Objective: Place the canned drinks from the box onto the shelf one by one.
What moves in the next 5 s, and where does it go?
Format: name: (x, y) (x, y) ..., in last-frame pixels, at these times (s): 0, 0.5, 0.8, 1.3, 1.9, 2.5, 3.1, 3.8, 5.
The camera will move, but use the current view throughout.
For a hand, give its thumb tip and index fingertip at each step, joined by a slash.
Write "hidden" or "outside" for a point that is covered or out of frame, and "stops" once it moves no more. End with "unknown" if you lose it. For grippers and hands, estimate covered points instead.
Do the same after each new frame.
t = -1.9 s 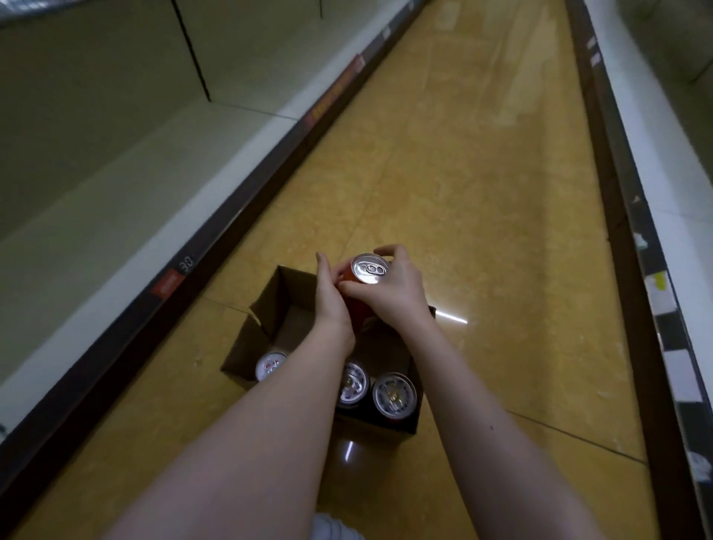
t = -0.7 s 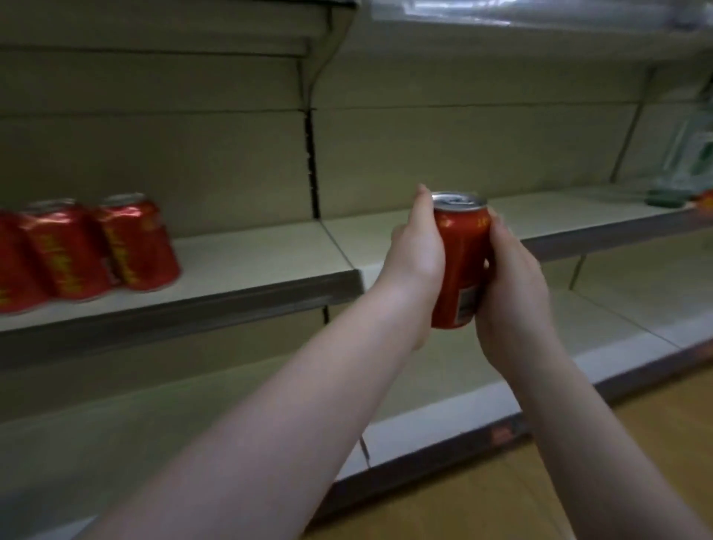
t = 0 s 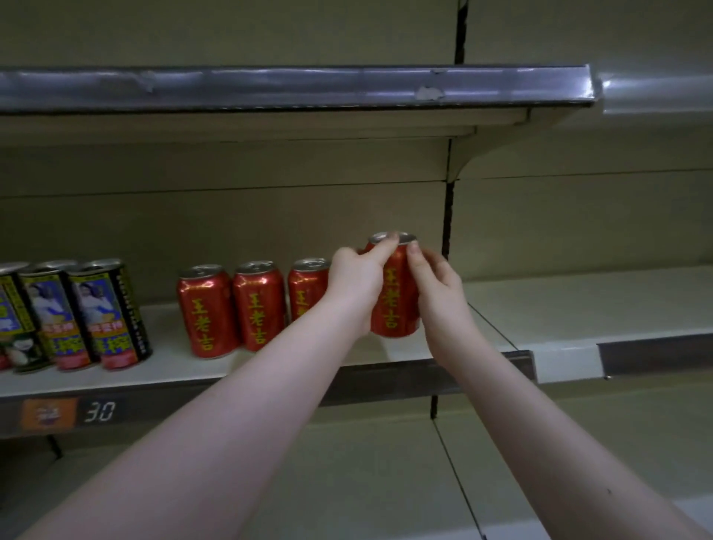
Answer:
red herbal tea can with yellow characters: (393, 286) (363, 295) (362, 304) stops
left hand: (399, 231)/(368, 247) (373, 240)/(342, 262) (374, 253)/(341, 271) (372, 257)/(335, 271) (385, 237)/(356, 234) outside outside outside outside
right hand: (410, 242)/(405, 244) (375, 254)/(373, 254) (374, 266)/(373, 265) (371, 268)/(367, 268) (392, 261)/(393, 257) outside unknown

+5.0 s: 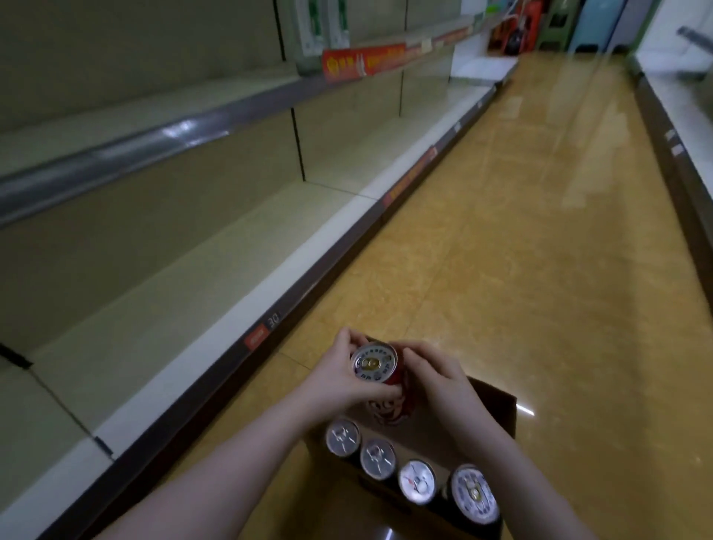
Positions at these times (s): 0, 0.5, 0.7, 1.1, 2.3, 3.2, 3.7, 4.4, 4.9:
red can with white-capped cartoon face: (381, 381) (32, 150) outside outside outside hidden hidden hidden hidden
red can with dark-capped cartoon face: (474, 495) (474, 495) (474, 495) (474, 495) (474, 495) (474, 495) (474, 495) (473, 473) (380, 335)
left hand: (400, 389)/(371, 345) (124, 123)/(64, 108) outside outside outside (374, 252)/(373, 230) (477, 451)/(469, 414) (473, 508)/(472, 453) (391, 334)/(376, 309)
right hand: (401, 351)/(384, 346) (106, 125)/(89, 97) outside outside outside (421, 239)/(399, 214) (462, 411)/(459, 384) (466, 444)/(468, 429) (407, 307)/(389, 290)

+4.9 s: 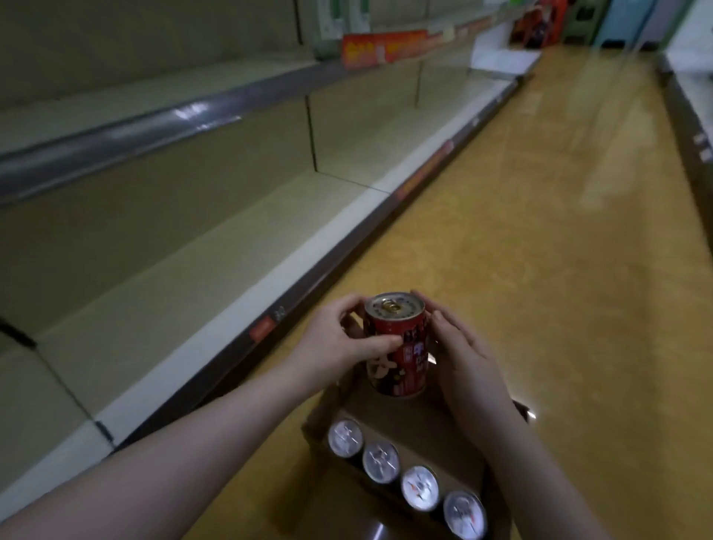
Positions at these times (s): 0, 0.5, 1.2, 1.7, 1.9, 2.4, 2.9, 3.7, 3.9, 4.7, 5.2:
red can with dark-capped cartoon face: (397, 344) outside outside outside outside stops
gold Red Bull can: (346, 440) (346, 440) (346, 440) (346, 440) (346, 440) (346, 440) (346, 440) (346, 440) (346, 440) (374, 391) (394, 355)
left hand: (406, 341)/(391, 313) outside outside outside outside outside (340, 231)/(333, 219) (370, 393)/(371, 380) (364, 409)/(362, 387) (360, 420)/(357, 411) (395, 351)/(387, 342)
right hand: (426, 314)/(406, 295) outside outside outside outside outside (340, 236)/(331, 213) (370, 399)/(367, 383) (365, 413)/(363, 399) (364, 417)/(360, 404) (412, 348)/(404, 341)

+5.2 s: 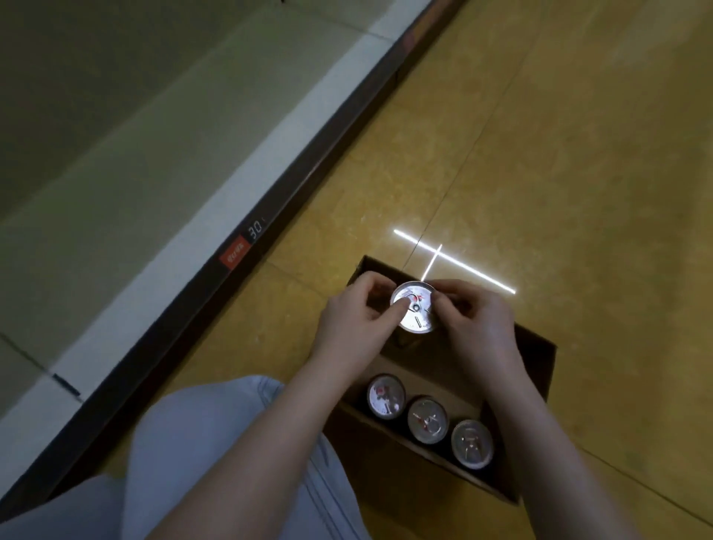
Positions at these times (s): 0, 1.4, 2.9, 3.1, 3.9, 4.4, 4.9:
gold Red Bull can: (413, 312) hidden outside outside stops
gold Red Bull can: (385, 397) (385, 397) (385, 397) (385, 397) (385, 397) (387, 397) (409, 336)

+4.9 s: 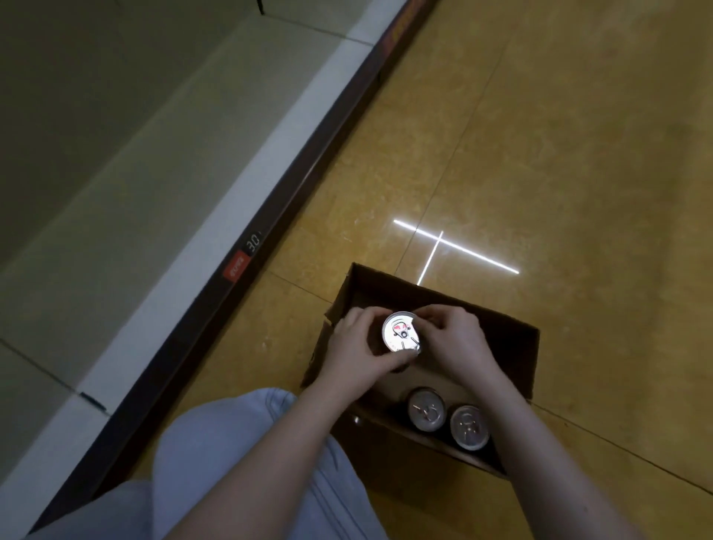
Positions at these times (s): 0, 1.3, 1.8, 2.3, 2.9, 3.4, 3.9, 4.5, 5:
gold Red Bull can: (401, 336) hidden hidden outside outside outside stops

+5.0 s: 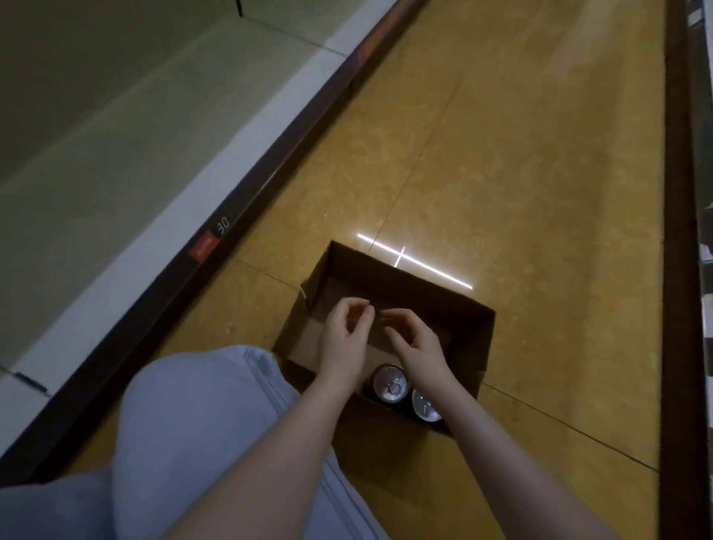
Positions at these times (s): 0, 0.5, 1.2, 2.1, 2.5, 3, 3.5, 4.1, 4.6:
gold Red Bull can: (389, 384) (387, 384) (396, 337) outside hidden outside outside outside outside
left hand: (372, 302)/(375, 297) (375, 331)/(375, 326) (408, 359)/(393, 305) outside unknown
right hand: (384, 329)/(378, 311) (388, 375)/(377, 361) (412, 321)/(393, 305) outside unknown

